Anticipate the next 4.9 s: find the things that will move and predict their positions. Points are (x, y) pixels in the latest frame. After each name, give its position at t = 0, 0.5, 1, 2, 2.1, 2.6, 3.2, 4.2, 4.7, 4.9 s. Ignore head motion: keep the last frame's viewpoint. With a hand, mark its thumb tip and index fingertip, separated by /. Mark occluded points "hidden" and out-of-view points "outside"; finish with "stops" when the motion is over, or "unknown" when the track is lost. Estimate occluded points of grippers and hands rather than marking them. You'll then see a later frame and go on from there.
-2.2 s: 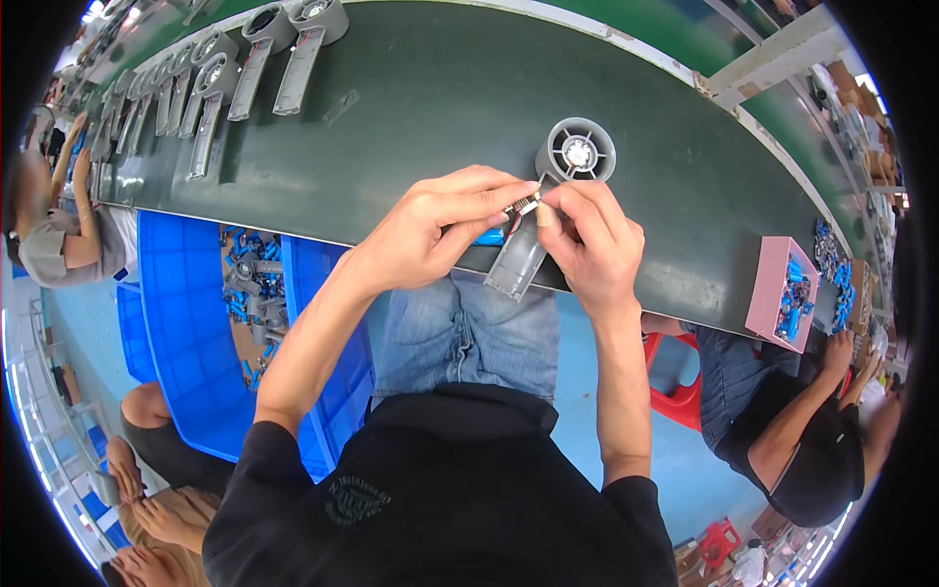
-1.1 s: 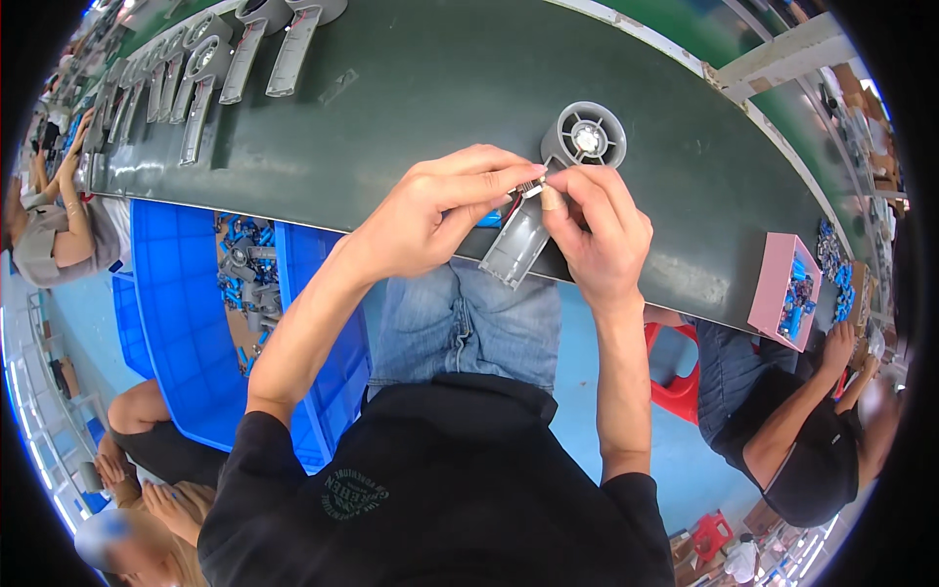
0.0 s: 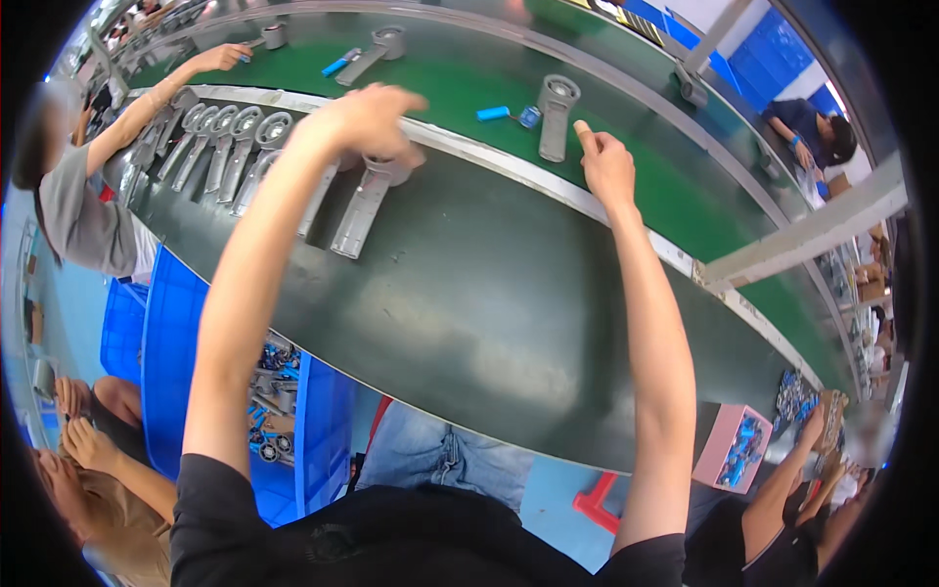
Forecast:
gray fan housing: (368, 197) (524, 347) (547, 373) (551, 377) (551, 377) (539, 378) (545, 384) (538, 394) (533, 401) (533, 405)
blue battery with circuit board: hidden hidden (752, 422) (530, 408) (523, 400) (505, 378) (529, 379) (501, 405) stops
left hand: (411, 155)/(423, 107) (508, 320)/(546, 260) (537, 359)/(569, 301) (527, 386)/(549, 354) (504, 380)/(529, 364) (530, 357)/(529, 352) (512, 371)/(532, 345) (506, 376)/(531, 353) (507, 379)/(535, 363) (505, 379)/(535, 365)
right hand: (581, 131)/(591, 145) (758, 415)/(758, 418) (760, 406)/(762, 409) (578, 398)/(586, 377) (568, 394)/(572, 378) (539, 367)/(547, 357) (542, 364)/(550, 354) (541, 366)/(548, 364) stops

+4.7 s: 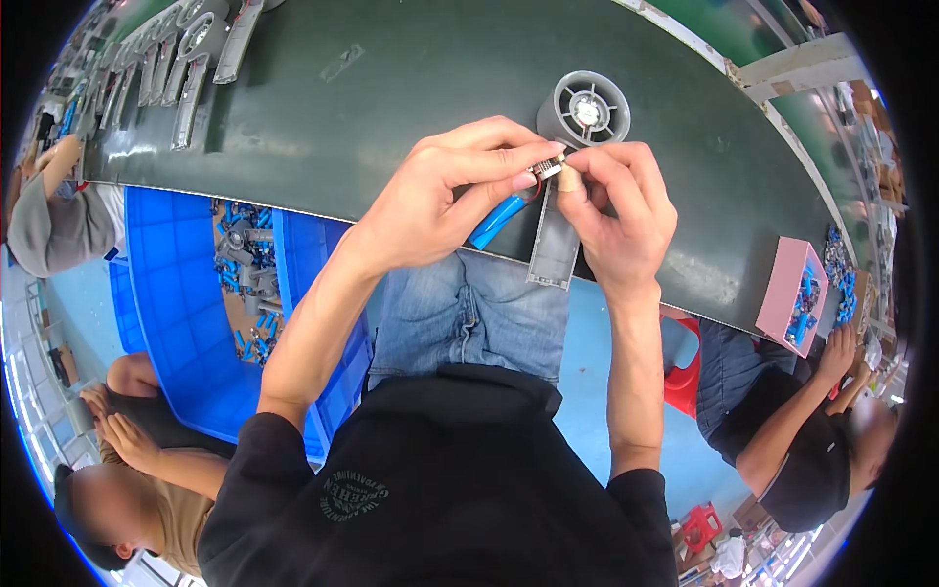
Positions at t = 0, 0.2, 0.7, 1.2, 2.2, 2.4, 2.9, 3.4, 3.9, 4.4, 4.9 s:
gray fan housing: (568, 176) (568, 181) (574, 172) outside outside stops
gray fan housing with black rotor: (245, 25) (245, 25) (245, 25) (245, 25) (580, 169) (593, 177) (599, 189) (599, 189) (597, 175) stops
blue battery with circuit board: (511, 208) (510, 211) (502, 202) outside outside stops
blue battery with circuit board: hidden hidden hidden hidden hidden (814, 285) (697, 262) (598, 216) (518, 187) (532, 161) (512, 189)
left hand: (523, 180)/(559, 155) (520, 181)/(560, 157) (518, 163)/(548, 138) outside (585, 146)/(599, 68) (604, 156)/(619, 81) (707, 201)/(771, 155) (534, 186)/(547, 176) (544, 178)/(552, 165) (541, 172)/(560, 140) (534, 182)/(549, 142)
right hand: (564, 166)/(575, 156) (561, 166)/(575, 158) (569, 188)/(598, 172) outside (821, 266)/(818, 271) (817, 271)/(819, 274) (775, 201)/(729, 170) (605, 197)/(602, 175) (575, 184)/(574, 163) (567, 182)/(572, 164) (566, 176)/(576, 161)

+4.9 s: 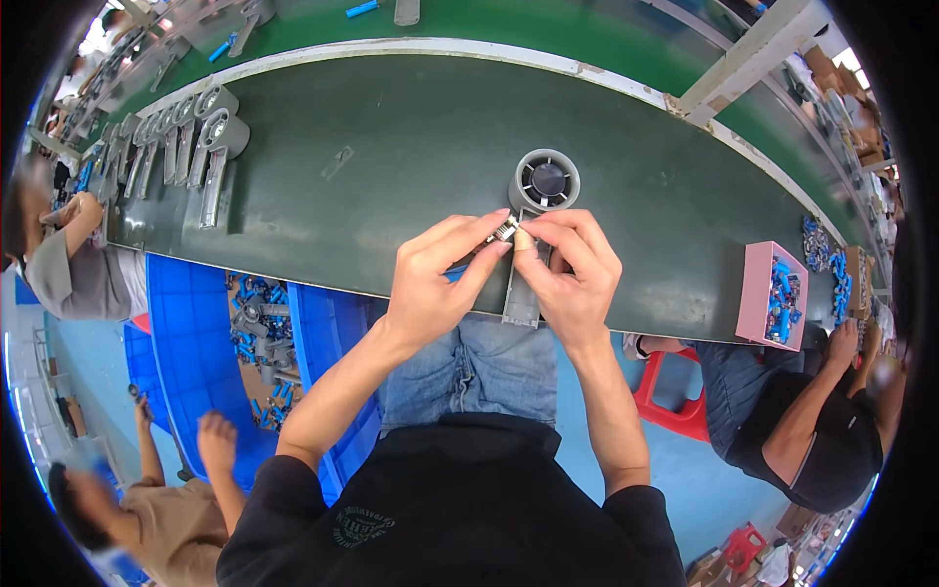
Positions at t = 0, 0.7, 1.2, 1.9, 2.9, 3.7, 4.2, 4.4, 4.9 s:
gray fan housing with black rotor: (534, 232) (533, 230) (525, 227) (569, 83) (560, 7) stops
gray fan housing: (219, 161) (219, 161) (219, 161) (219, 161) (244, 155) (550, 236) (556, 229) (556, 229) (548, 229)
blue battery with circuit board: (478, 255) (503, 238) (493, 259) (532, 63) (498, 4) stops
blue battery with circuit board: hidden hidden hidden hidden hidden (806, 261) (514, 219) stops
left hand: (497, 248)/(503, 213) (493, 250)/(504, 221) (488, 246)/(506, 219) (527, 61)/(536, 56) (237, 132)/(247, 98) (586, 191)/(592, 149) (517, 215)/(530, 168) (521, 253)/(535, 233) (523, 230)/(533, 217)
right hand: (522, 239)/(528, 225) (526, 237)/(532, 229) (525, 236)/(531, 227) (578, 101)/(578, 124) (751, 225)/(748, 226) (798, 255)/(816, 260) (574, 228)/(582, 195) (594, 240)/(594, 227) (545, 238)/(541, 218)

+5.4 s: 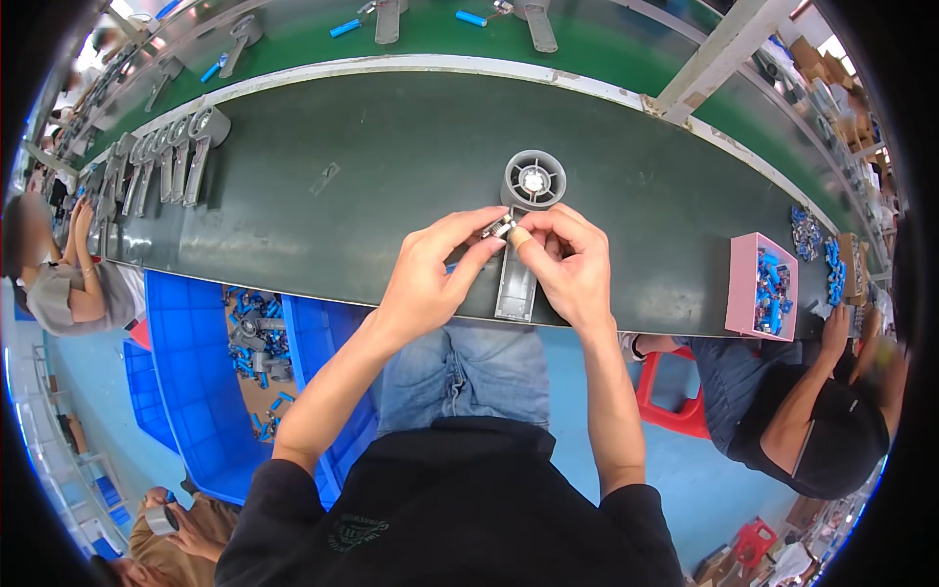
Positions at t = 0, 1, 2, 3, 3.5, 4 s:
gray fan housing: (524, 232) (524, 228) (624, 77) (639, 40) stops
gray fan housing: (201, 150) (201, 150) (201, 150) (196, 154) (299, 138) (518, 232)
blue battery with circuit board: (496, 230) (488, 255) (604, 67) (602, 43) stops
blue battery with circuit board: hidden hidden hidden hidden (761, 264) (760, 215)
left hand: (491, 247)/(502, 214) (490, 245)/(504, 216) (598, 50)/(602, 54) (200, 121)/(212, 92) (280, 119)/(290, 72) (532, 209)/(550, 149)
right hand: (518, 236)/(521, 227) (519, 234)/(522, 223) (634, 96)/(639, 109) (728, 168)/(735, 175) (772, 260)/(776, 257) (796, 232)/(791, 219)

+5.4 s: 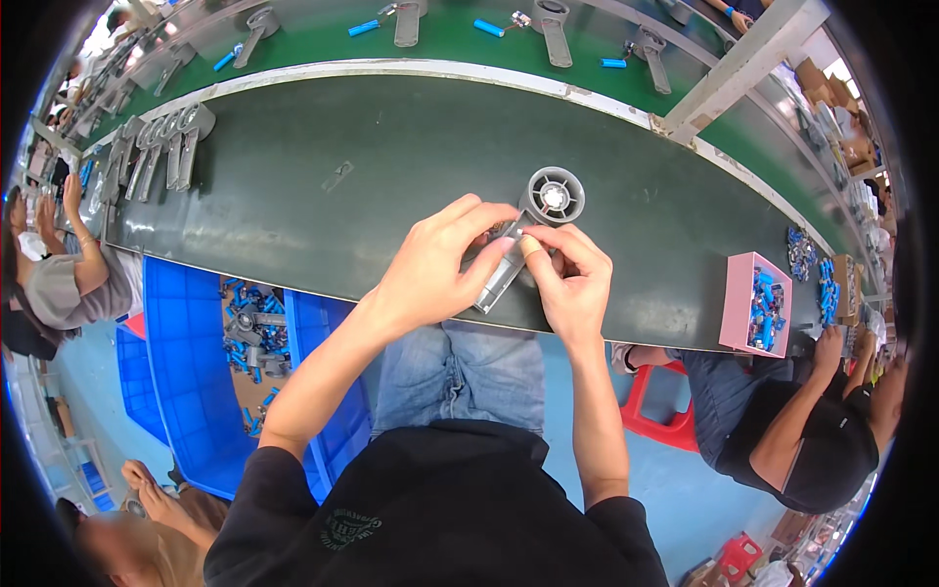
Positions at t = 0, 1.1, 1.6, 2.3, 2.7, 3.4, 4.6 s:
gray fan housing: (528, 235) (526, 241) (525, 241) (587, 237) (664, 236) (748, 124) hidden
gray fan housing: (191, 142) (191, 142) (191, 142) (191, 142) (191, 142) (191, 142) (218, 134)
blue battery with circuit board: (483, 239) (503, 244) (501, 244) (608, 214) (682, 212) hidden hidden
left hand: (502, 241)/(512, 220) (487, 257)/(515, 227) (482, 252)/(516, 226) (577, 215)/(597, 209) (663, 199)/(673, 204) (743, 137)/(741, 127) (206, 119)/(205, 93)
right hand: (525, 245)/(525, 233) (525, 244)/(526, 236) (522, 243)/(528, 235) (572, 280)/(578, 279) (629, 267)/(625, 253) (746, 146)/(742, 150) (752, 296)/(745, 305)

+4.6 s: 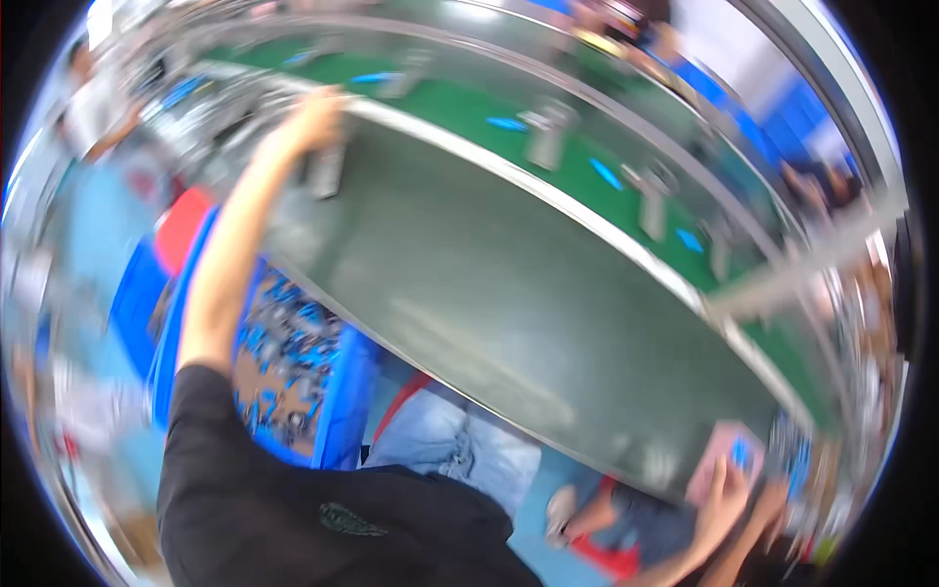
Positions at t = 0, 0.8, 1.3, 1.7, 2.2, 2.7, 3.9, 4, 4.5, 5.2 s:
gray fan housing: (329, 147) (575, 371) (583, 371) (583, 371) (584, 371) (585, 371) (587, 372) (591, 375) (599, 382) (599, 382)
blue battery with circuit board: hidden (735, 461) (742, 477) (763, 472) (763, 470) (758, 466) (753, 445) (756, 461) (754, 431) (664, 397)
left hand: (324, 126)/(334, 101) (572, 356)/(609, 322) (578, 350)/(605, 325) (577, 352)/(604, 326) (579, 349)/(605, 325) (578, 351)/(603, 326) (577, 351)/(602, 325) (579, 351)/(605, 326) (685, 404)/(698, 376) (675, 375)/(694, 364)
right hand: (722, 454)/(715, 459) (739, 467)/(743, 463) (742, 480)/(749, 477) (766, 473)/(761, 479) (770, 469)/(764, 473) (770, 469)/(760, 467) (771, 450)/(768, 443) (769, 456)/(767, 450) (775, 452)/(782, 441) (688, 389)/(703, 370)

